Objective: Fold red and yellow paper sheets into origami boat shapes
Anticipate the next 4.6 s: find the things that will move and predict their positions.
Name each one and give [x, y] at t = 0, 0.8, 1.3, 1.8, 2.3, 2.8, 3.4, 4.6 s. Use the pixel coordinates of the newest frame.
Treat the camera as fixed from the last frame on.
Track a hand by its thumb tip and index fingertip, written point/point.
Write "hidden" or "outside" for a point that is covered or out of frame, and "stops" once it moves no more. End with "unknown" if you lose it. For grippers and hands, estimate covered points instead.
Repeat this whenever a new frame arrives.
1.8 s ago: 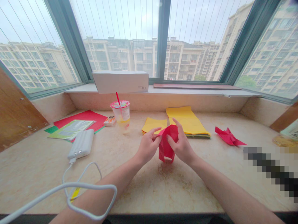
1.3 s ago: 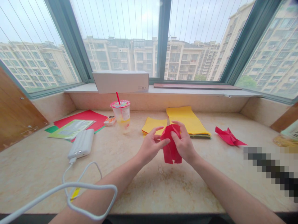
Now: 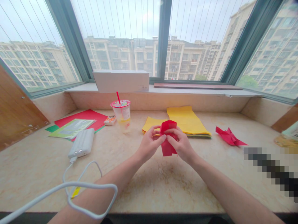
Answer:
red folded paper sheet: [168, 138] [165, 141] [161, 130] [165, 145] [166, 151] [164, 142] stops
left hand: [167, 135]/[163, 128] [163, 132]/[163, 131] [158, 129]/[152, 123] [169, 146]/[164, 123] [170, 138]/[167, 130] [165, 134]/[165, 131] [163, 133]/[161, 129] [169, 139]/[167, 140]
right hand: [167, 136]/[164, 134] [165, 137]/[170, 120] [169, 130]/[168, 128] [170, 132]/[167, 134] [173, 125]/[168, 125] [167, 132]/[169, 129] [170, 131]/[169, 125] [166, 134]/[170, 125]

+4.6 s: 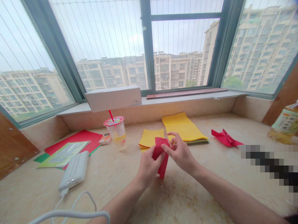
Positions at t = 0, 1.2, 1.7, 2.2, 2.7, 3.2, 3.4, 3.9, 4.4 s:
red folded paper sheet: [162, 156] [162, 153] [160, 152] [165, 149] [162, 147] [167, 150] [167, 148] [160, 146] [157, 149]
left hand: [166, 152]/[165, 152] [162, 154]/[163, 151] [165, 150]/[164, 146] [164, 154]/[165, 146] [163, 149]/[164, 157] [159, 154]/[164, 144] [159, 153]/[165, 144] [162, 150]/[164, 153] [164, 149]/[164, 151]
right hand: [163, 146]/[166, 136] [168, 149]/[167, 144] [164, 147]/[161, 140] unknown

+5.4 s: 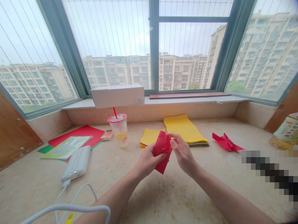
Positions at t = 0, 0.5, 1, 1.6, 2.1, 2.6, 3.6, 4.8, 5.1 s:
left hand: [169, 154]/[169, 145] [164, 159]/[166, 152] [164, 158]/[166, 151] [164, 154]/[165, 149] [166, 157]/[168, 151] [166, 157]/[167, 149] [160, 142]/[164, 145] [161, 145]/[161, 139] [162, 145]/[161, 139]
right hand: [170, 141]/[167, 135] [171, 146]/[163, 142] [174, 142]/[171, 145] [168, 146]/[165, 148] [165, 152]/[162, 144] [167, 146]/[168, 140] [167, 143]/[164, 145] [169, 143]/[162, 141] [167, 145]/[161, 141]

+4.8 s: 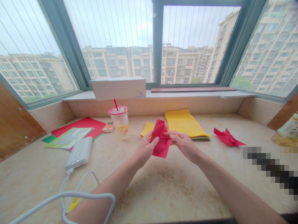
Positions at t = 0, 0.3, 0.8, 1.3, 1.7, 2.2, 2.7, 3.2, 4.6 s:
red folded paper sheet: [161, 139] [162, 139] [161, 139] [166, 145] [167, 149] [166, 149] [166, 138] [162, 134] [161, 141]
left hand: [162, 137]/[162, 132] [162, 138]/[162, 132] [163, 137]/[161, 131] [167, 142]/[169, 136] [170, 147]/[171, 140] [170, 150]/[169, 146] [165, 141]/[162, 138] [158, 135]/[152, 128] [153, 133]/[148, 126]
right hand: [170, 136]/[163, 134] [167, 138]/[162, 134] [169, 133]/[164, 128] [168, 136]/[168, 124] [168, 135]/[166, 139] [168, 135]/[165, 139] [173, 130]/[173, 130] [172, 132]/[172, 131] [170, 139]/[166, 139]

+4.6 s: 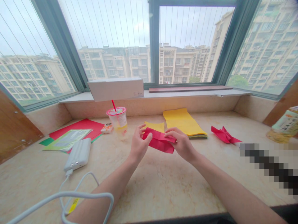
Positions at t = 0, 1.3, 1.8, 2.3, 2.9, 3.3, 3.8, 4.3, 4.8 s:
red folded paper sheet: [160, 141] [163, 152] [165, 152] [163, 155] [162, 150] stops
left hand: [151, 133]/[147, 126] [159, 142]/[157, 149] [160, 142]/[157, 151] [160, 142]/[158, 152] [158, 141]/[159, 146] [161, 144]/[163, 148] [164, 150]/[166, 148] stops
right hand: [168, 139]/[164, 139] [163, 143]/[164, 141] [165, 141]/[166, 141] [162, 143]/[163, 143] [167, 145]/[162, 147] [166, 145]/[163, 146] [168, 142]/[165, 141] [171, 141]/[165, 141] [167, 140]/[164, 141]

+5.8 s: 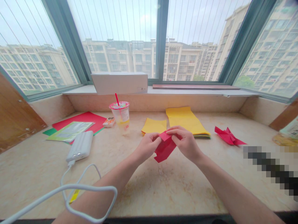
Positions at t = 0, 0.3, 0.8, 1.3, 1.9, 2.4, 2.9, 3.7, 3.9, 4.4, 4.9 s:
red folded paper sheet: [165, 146] [164, 154] [163, 152] [169, 149] [166, 149] [166, 144] [168, 140] [169, 143] [168, 145] [161, 146] [162, 144]
left hand: [165, 138]/[166, 142] [166, 142]/[166, 144] [163, 142]/[167, 140] [172, 144]/[172, 138] [170, 146]/[167, 142] [167, 136]/[166, 137] [167, 140]/[169, 139] [168, 141]/[170, 133] [168, 141]/[171, 136] [159, 139]/[160, 140] [164, 147]/[164, 145]
right hand: [173, 136]/[166, 135] [169, 139]/[163, 137] [171, 139]/[165, 140] [173, 134]/[170, 133] [165, 140]/[165, 133] [169, 134]/[171, 129] [168, 136]/[170, 135] [169, 134]/[171, 133] [170, 133]/[171, 128] [169, 137]/[166, 133] [170, 146]/[164, 144]

